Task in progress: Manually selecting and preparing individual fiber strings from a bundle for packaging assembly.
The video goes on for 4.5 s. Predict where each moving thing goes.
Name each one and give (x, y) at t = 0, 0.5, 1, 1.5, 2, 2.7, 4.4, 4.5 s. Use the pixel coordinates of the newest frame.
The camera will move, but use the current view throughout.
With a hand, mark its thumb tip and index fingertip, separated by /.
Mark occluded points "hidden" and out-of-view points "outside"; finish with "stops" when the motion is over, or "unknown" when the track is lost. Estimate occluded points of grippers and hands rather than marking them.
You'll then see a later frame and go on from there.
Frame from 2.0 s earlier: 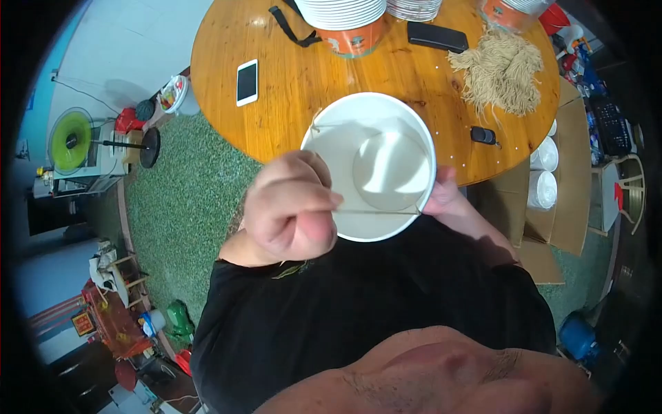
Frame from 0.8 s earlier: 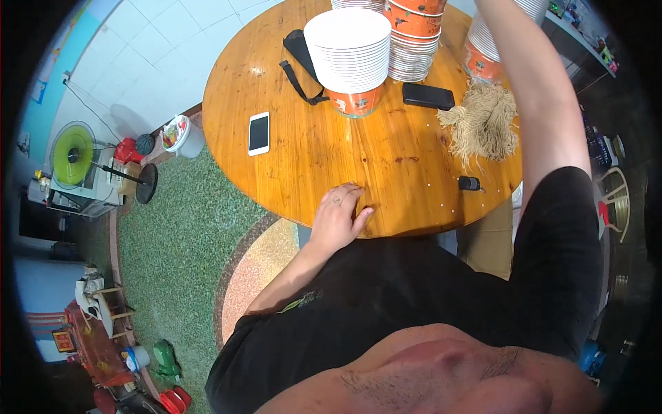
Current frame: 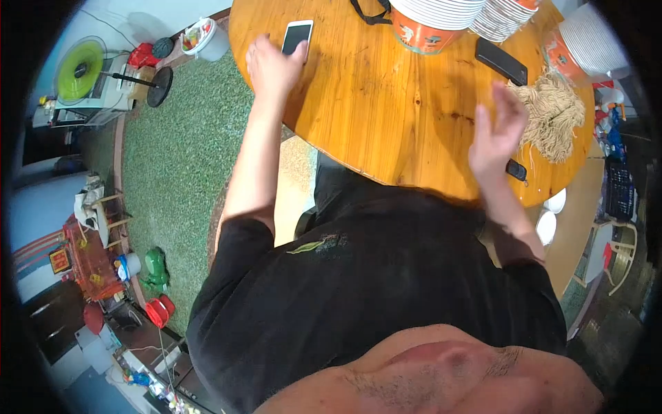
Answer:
orange and white paper bucket: hidden hidden hidden hidden outside outside (421, 97) (423, 98)
left hand: (302, 44)/(270, 36) (316, 29)/(291, 22) (308, 27)/(284, 21) (286, 78)/(272, 72) (354, 105)/(340, 87) (355, 106)/(345, 95) (403, 147)/(413, 139) (403, 146)/(413, 139)
right hand: (478, 105)/(506, 90) (442, 140)/(467, 116) (438, 142)/(461, 118) (446, 127)/(471, 105) outside outside (547, 144)/(547, 139) (545, 145)/(545, 139)

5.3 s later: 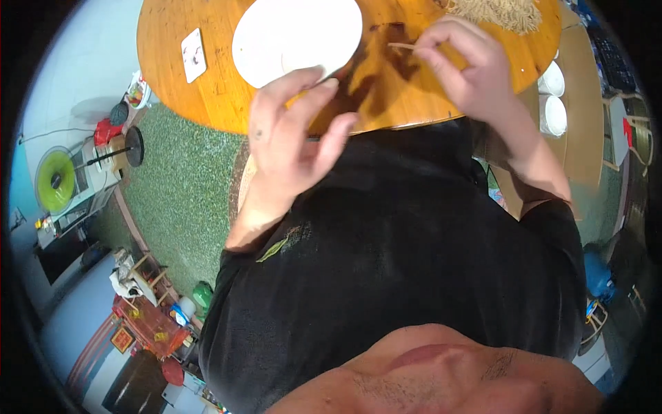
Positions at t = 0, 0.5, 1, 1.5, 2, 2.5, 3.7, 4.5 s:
orange and white paper bucket: (297, 37) (297, 37) (297, 37) (297, 37) (297, 37) (272, 51) (328, 67) (313, 65)
tan fiber string: (409, 47) (367, 87) (366, 94) (365, 121) (362, 100) (433, 30) (363, 46) (353, 56)
left hand: (352, 115)/(333, 83) (338, 106)/(340, 98) (344, 103)/(347, 91) (351, 110)/(355, 103) (364, 117)/(362, 103) (409, 55)/(376, 31) (336, 90)/(337, 44) (338, 71)/(339, 62)
right hand: (426, 53)/(429, 47) (378, 89)/(380, 85) (385, 99)/(385, 92) (378, 122)/(378, 106) (374, 114)/(371, 95) (449, 38)/(439, 31) (367, 48)/(364, 50) (362, 57)/(368, 61)

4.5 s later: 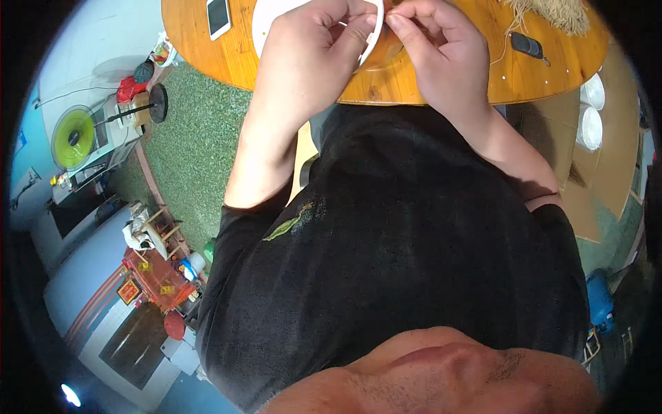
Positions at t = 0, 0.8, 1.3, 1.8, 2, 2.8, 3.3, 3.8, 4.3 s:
orange and white paper bucket: (341, 23) outside (321, 2) outside outside (344, 38) stops
tan fiber string: (386, 17) (401, 17) (391, 21) (392, 33) (392, 28) (407, 56) (396, 49) (381, 41) (399, 60)
left hand: (369, 31)/(371, 23) (394, 5)/(384, 18) (381, 22)/(380, 16) (373, 10)/(370, 3) (379, 16)/(379, 5) (382, 39)/(382, 17) (373, 38)/(376, 1) (359, 46)/(380, 6) (388, 52)/(403, 26)
right hand: (396, 19)/(403, 24) (409, 21)/(415, 18) (403, 27)/(409, 22) (397, 43)/(401, 44) (398, 39)/(396, 39) (431, 53)/(422, 46) (413, 47)/(419, 44) (407, 41)/(411, 38) (425, 36)/(424, 29)

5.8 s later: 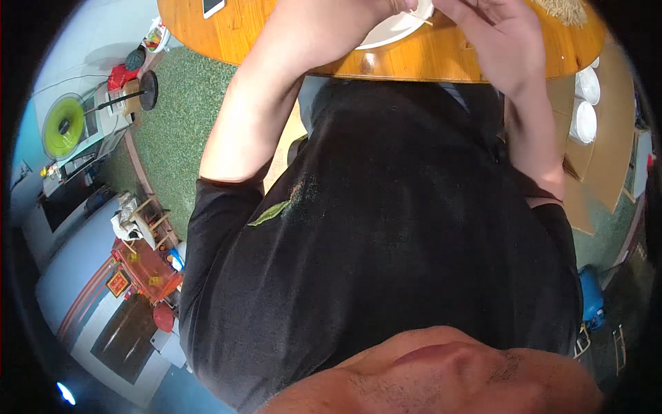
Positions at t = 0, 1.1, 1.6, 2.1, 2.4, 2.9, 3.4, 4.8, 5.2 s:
tan fiber string: (420, 19) (449, 19) (448, 20) (446, 30) (449, 28) (459, 30) (450, 28) (457, 37) (451, 35)
left hand: (409, 3)/outside (429, 11)/outside (445, 19)/outside (435, 9)/outside (442, 10)/outside (443, 14)/outside (448, 15)/outside (448, 21)/(441, 17) (427, 23)/(427, 18)
right hand: (439, 4)/(446, 1) (469, 7)/(473, 2) outside (470, 12)/(487, 2) (455, 28)/(468, 21) (471, 31)/(484, 26) (465, 33)/(475, 28) (471, 35)/(480, 23) (464, 34)/(476, 22)

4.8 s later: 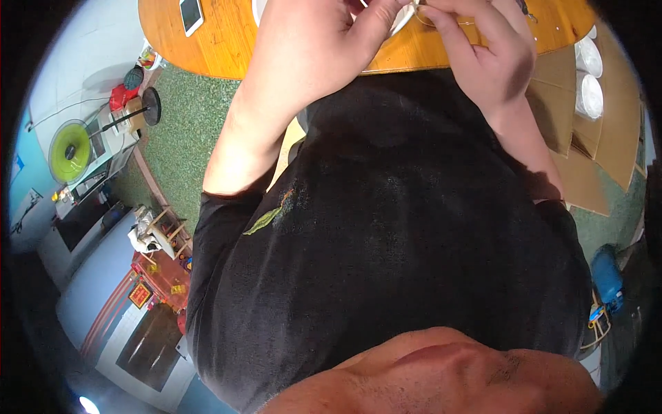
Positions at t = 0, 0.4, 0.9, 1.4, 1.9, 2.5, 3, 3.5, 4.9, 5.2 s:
tan fiber string: (420, 14) (413, 14) (403, 19) (400, 33) (382, 47) (396, 28) (385, 23) (376, 5) (390, 16) (399, 19)
left hand: outside (379, 6)/(376, 0) (370, 10)/(368, 5) (357, 56)/(368, 50) (384, 65)/(386, 58) (387, 24)/(391, 24) (359, 0)/outside outside (390, 15)/(387, 1) (394, 16)/(389, 9)
right hand: (439, 11)/outside (432, 10)/outside (420, 29)/(429, 23) (416, 13)/(419, 10) (382, 18)/(382, 14) (388, 44)/(401, 22) (419, 26)/(408, 22) (386, 8)/(389, 14) (415, 2)/(394, 16) outside/(399, 11)

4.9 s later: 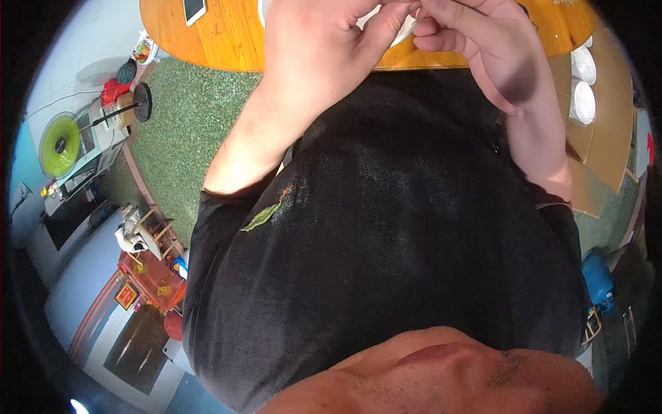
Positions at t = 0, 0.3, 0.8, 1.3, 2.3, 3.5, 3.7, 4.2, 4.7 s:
orange and white paper bucket: (364, 19) (364, 19) (364, 19) (364, 19) (364, 19) (364, 19) (364, 19) outside outside
tan fiber string: (415, 10) (423, 14) (417, 12) (427, 23) (425, 9) (452, 20) (449, 20) (464, 20) (414, 35)
left hand: (418, 9)/outside (421, 10)/(420, 2) (403, 13)/outside (420, 11)/outside (417, 2)/outside (403, 12)/(392, 12) (393, 21)/(385, 16) (432, 45)/(438, 27) (388, 47)/(379, 42)
right hand: (438, 1)/(414, 12) outside/(420, 7) (430, 9)/(424, 15) outside/(434, 4) (437, 8)/(449, 1) (473, 22)/(478, 20) (464, 20)/(471, 24) (450, 34)/(461, 19) (445, 47)/outside

